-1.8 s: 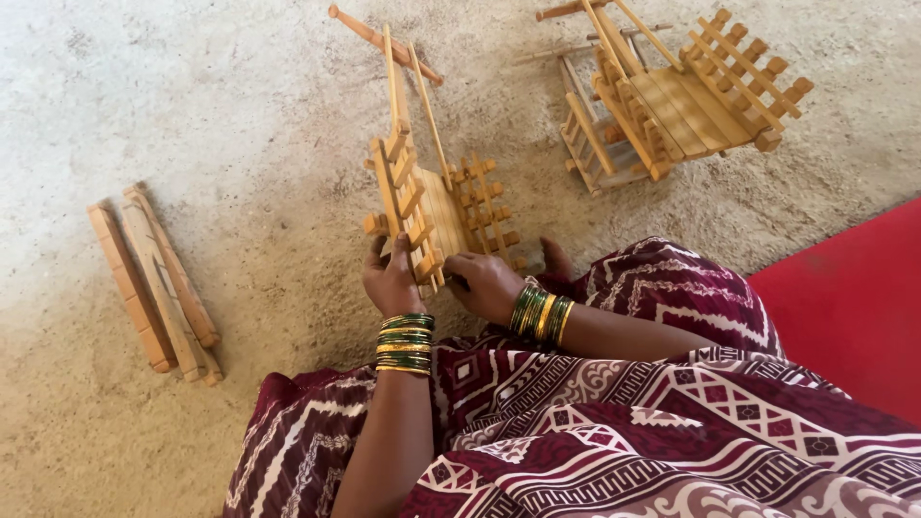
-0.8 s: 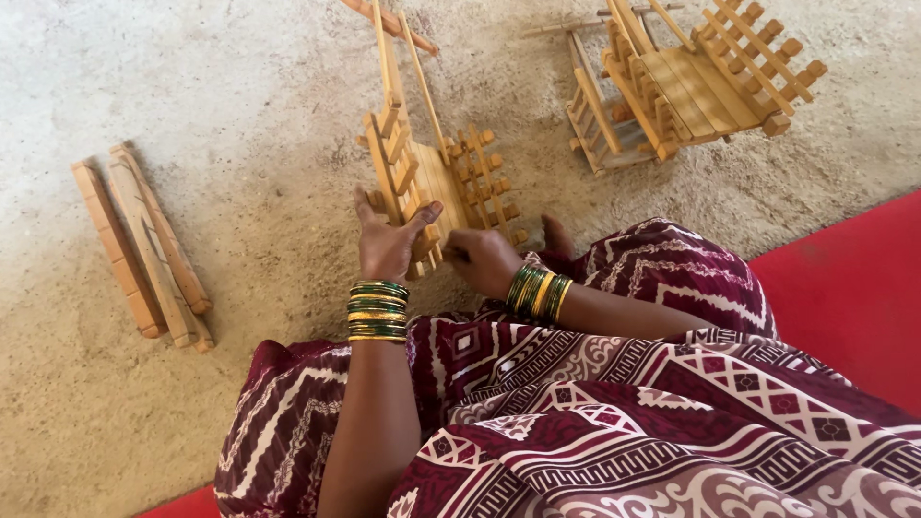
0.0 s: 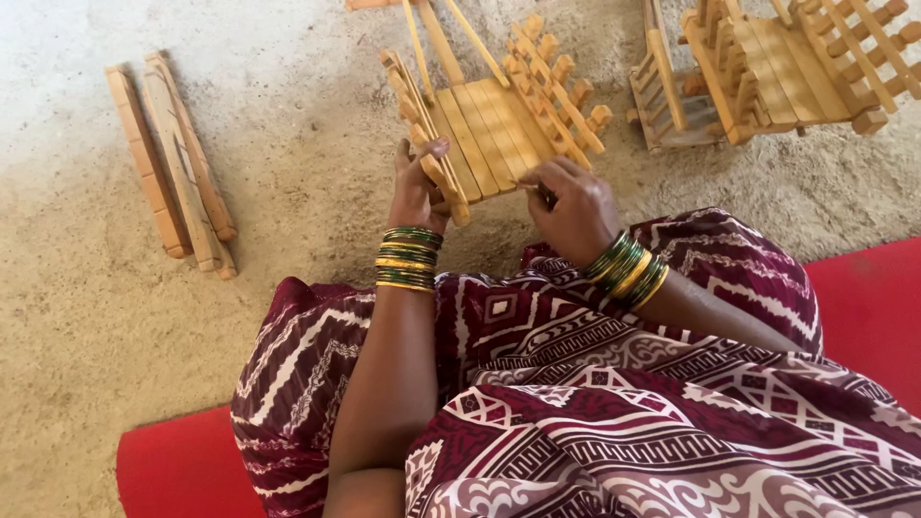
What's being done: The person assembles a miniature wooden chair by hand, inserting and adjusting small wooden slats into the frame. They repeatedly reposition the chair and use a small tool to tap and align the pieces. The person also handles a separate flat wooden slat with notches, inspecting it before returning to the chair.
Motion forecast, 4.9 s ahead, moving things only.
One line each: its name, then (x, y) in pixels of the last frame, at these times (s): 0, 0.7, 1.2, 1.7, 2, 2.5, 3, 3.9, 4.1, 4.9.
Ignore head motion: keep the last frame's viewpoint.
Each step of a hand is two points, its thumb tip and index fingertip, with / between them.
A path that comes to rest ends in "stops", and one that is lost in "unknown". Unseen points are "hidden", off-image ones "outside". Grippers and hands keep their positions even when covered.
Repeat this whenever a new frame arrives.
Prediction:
miniature wooden cart with lattice sides: (492, 132) (500, 138) (492, 146) (502, 145) (499, 149) (485, 148) (485, 144) (476, 147) (476, 141) (474, 149)
small dark flat hand tool: (528, 186) (542, 190) (552, 193) (519, 196) (516, 180) (511, 155) (507, 134) (484, 97) (479, 90) (455, 96)
left hand: (441, 149)/(409, 135) (454, 145)/(418, 142) (453, 151)/(411, 148) (462, 153)/(414, 148) (472, 155)/(415, 147) (486, 162)/(410, 132) (478, 163)/(415, 136) (476, 167)/(413, 135) stops
right hand: (534, 183)/(531, 180) (518, 208)/(519, 208) (557, 194)/(560, 193) (528, 205)/(521, 200) (555, 185)/(556, 185) (513, 139)/(529, 143) (502, 142)/(516, 152) (465, 90)/(466, 95) (479, 88)/(479, 93) (461, 98)/(459, 102)

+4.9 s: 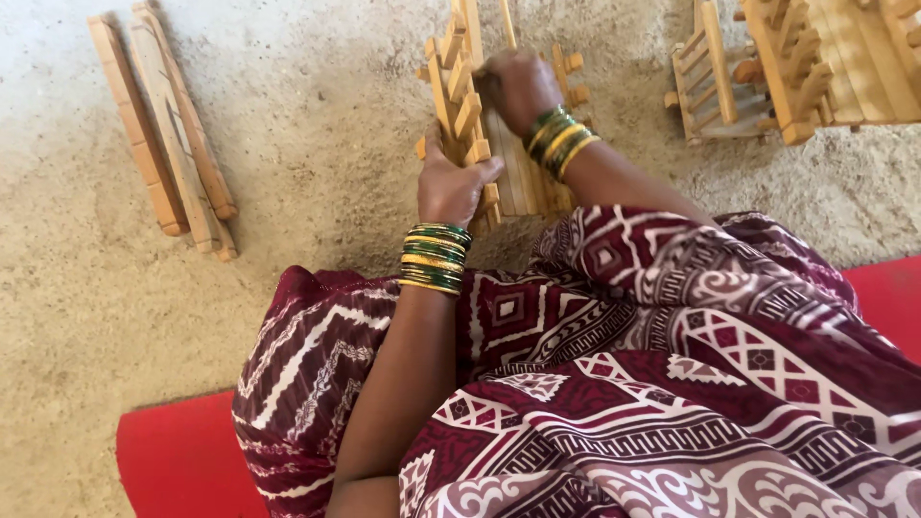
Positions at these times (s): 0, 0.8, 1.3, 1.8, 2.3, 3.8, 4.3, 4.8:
miniature wooden cart with lattice sides: (499, 141) (496, 151) (491, 139) (492, 139) (495, 134) (498, 96) (481, 83) (489, 88)
small dark flat hand tool: (479, 75) (480, 101) (480, 119) (484, 133) (487, 149) hidden hidden hidden
left hand: (495, 162)/(436, 129) (490, 164)/(436, 123) (490, 164)/(433, 130) (491, 164)/(429, 127) (499, 157)/(442, 126) (445, 142)/(431, 102) (435, 144)/(414, 99) (449, 147)/(424, 97)
right hand: (486, 78)/(484, 82) (484, 110)/(479, 113) (483, 124)/(476, 119) (483, 128)/(476, 126) (490, 153)/(487, 150) (529, 175)/(513, 159) (526, 181)/(502, 159) (511, 190)/(491, 167)

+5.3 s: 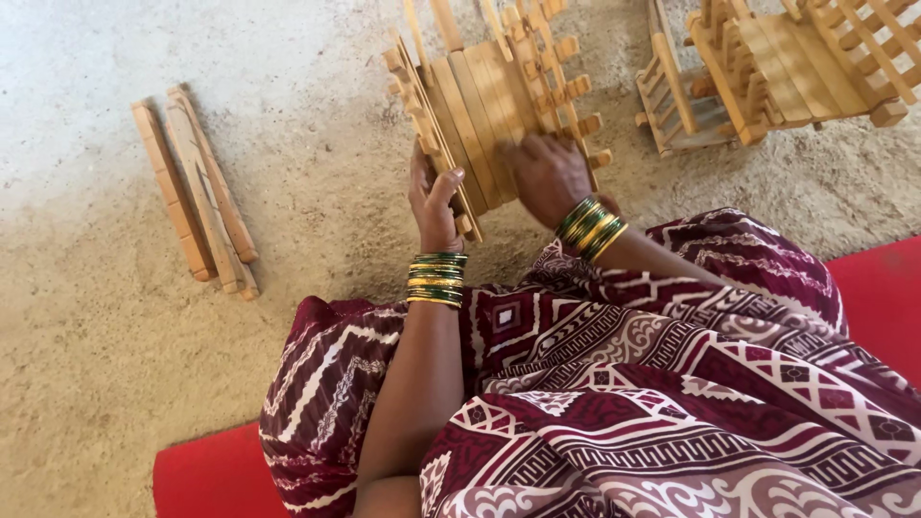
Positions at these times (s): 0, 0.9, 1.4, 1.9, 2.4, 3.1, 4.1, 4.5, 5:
miniature wooden cart with lattice sides: (486, 121) (498, 124) (495, 122) (492, 122) (486, 120) (490, 120) (510, 117) (512, 120) (518, 130)
small dark flat hand tool: hidden hidden hidden hidden hidden hidden hidden (477, 107) (476, 69)
left hand: (455, 174)/(426, 132) (461, 174)/(428, 128) (460, 174)/(428, 128) (457, 176)/(426, 135) (454, 173)/(423, 132) (449, 174)/(429, 135) (466, 180)/(441, 125) (463, 181)/(443, 124) (473, 184)/(449, 128)
right hand: (512, 172)/(496, 159) (523, 87)/(515, 90) (521, 90)/(522, 79) (538, 174)/(516, 168) (520, 184)/(500, 169) (499, 182)/(485, 176) (474, 154)/(473, 152) (466, 117)/(470, 112) (472, 81)/(478, 91)

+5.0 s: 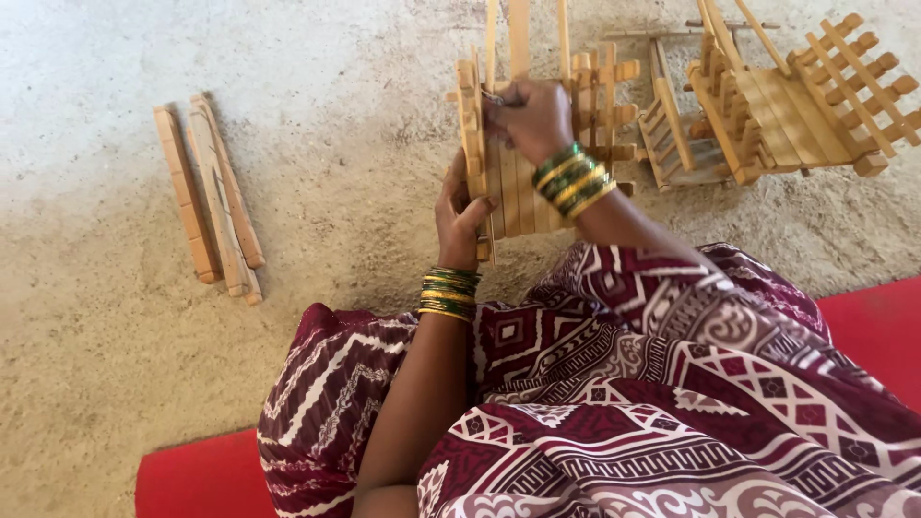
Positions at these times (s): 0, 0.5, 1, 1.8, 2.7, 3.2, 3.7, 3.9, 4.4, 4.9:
miniature wooden cart with lattice sides: (530, 155) (519, 152) (518, 152) (513, 154) (509, 165) (518, 164) (521, 169) stops
small dark flat hand tool: (492, 96) (506, 98) (518, 90) hidden hidden (597, 102) (598, 99) (598, 98) (599, 95) (599, 103)
left hand: (483, 202)/(463, 149) (475, 197)/(455, 149) (481, 196)/(456, 149) (480, 195)/(451, 151) (480, 197)/(450, 162) (476, 196)/(459, 159) (475, 195)/(467, 164) stops
right hand: (488, 107)/(493, 116) (513, 95)/(514, 109) (523, 95)/(515, 102) (550, 84)/(552, 83) (582, 127)/(582, 130) (603, 103)/(596, 101) (612, 111)/(603, 103) (623, 98)/(615, 94) (610, 100)/(604, 94) (610, 107)/(601, 101)

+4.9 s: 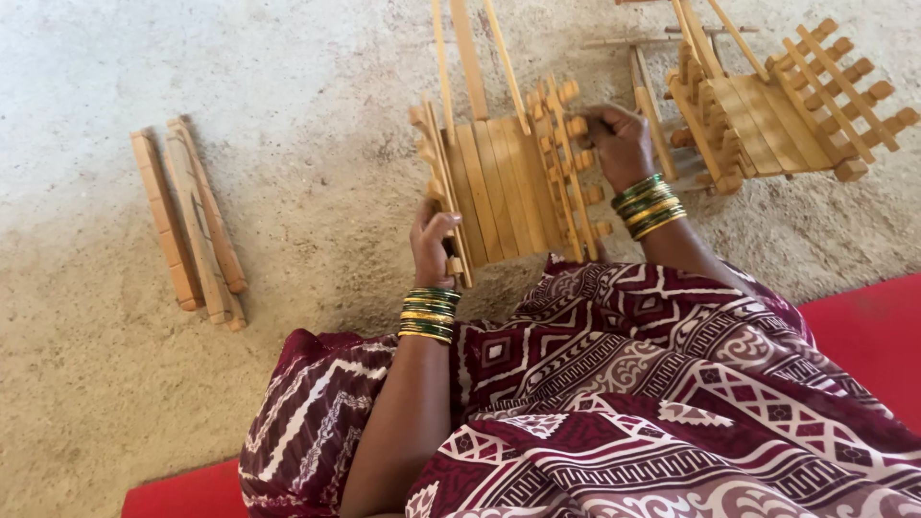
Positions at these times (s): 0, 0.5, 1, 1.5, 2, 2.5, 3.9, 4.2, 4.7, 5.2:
miniature wooden cart with lattice sides: (504, 187) (490, 185) (494, 185) (482, 177) (483, 179) (480, 188) (487, 191) (489, 189) (491, 187) (502, 192)
small dark flat hand tool: (576, 117) (566, 133) (574, 134) (572, 149) hidden hidden (561, 221) (537, 244) hidden hidden
left hand: (450, 213)/(446, 187) (436, 209)/(438, 193) (436, 208)/(442, 203) (427, 211)/(433, 204) (422, 212)/(428, 209) (419, 209)/(427, 210) (415, 206)/(428, 202) (419, 201)/(429, 200) (425, 188)/(440, 184) (448, 209)/(455, 210)
right hand: (587, 120)/(577, 115) (577, 145)/(566, 136) (582, 139)/(573, 133) (583, 144)/(575, 142) (595, 163)/(575, 167) (593, 182)/(572, 184) (558, 234)/(563, 238) (539, 249)/(543, 249) (581, 200)/(563, 204) (554, 220)/(551, 236)

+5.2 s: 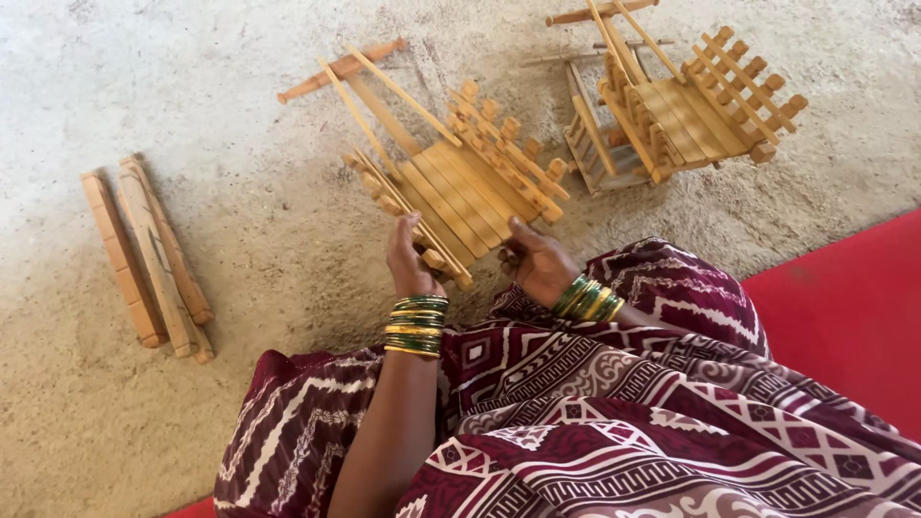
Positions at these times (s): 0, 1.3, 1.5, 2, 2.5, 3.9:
miniature wooden cart with lattice sides: (460, 196) outside outside (843, 86) (794, 83) hidden
pale notched wooden slat: (155, 265) (155, 265) (155, 265) hidden hidden (154, 211)
bunch of notched wooden slats: (147, 258) (147, 258) (147, 258) (147, 258) hidden (146, 212)
left hand: (411, 216)/(417, 217) (418, 228)/(426, 222) (418, 230)/(427, 225) (430, 231)/(436, 227) (437, 237)/(441, 232) (226, 268)/(155, 288)
right hand: (511, 218)/(510, 234) outside outside (857, 120)/(848, 122) (797, 117)/(790, 126) (676, 239)/(679, 242)

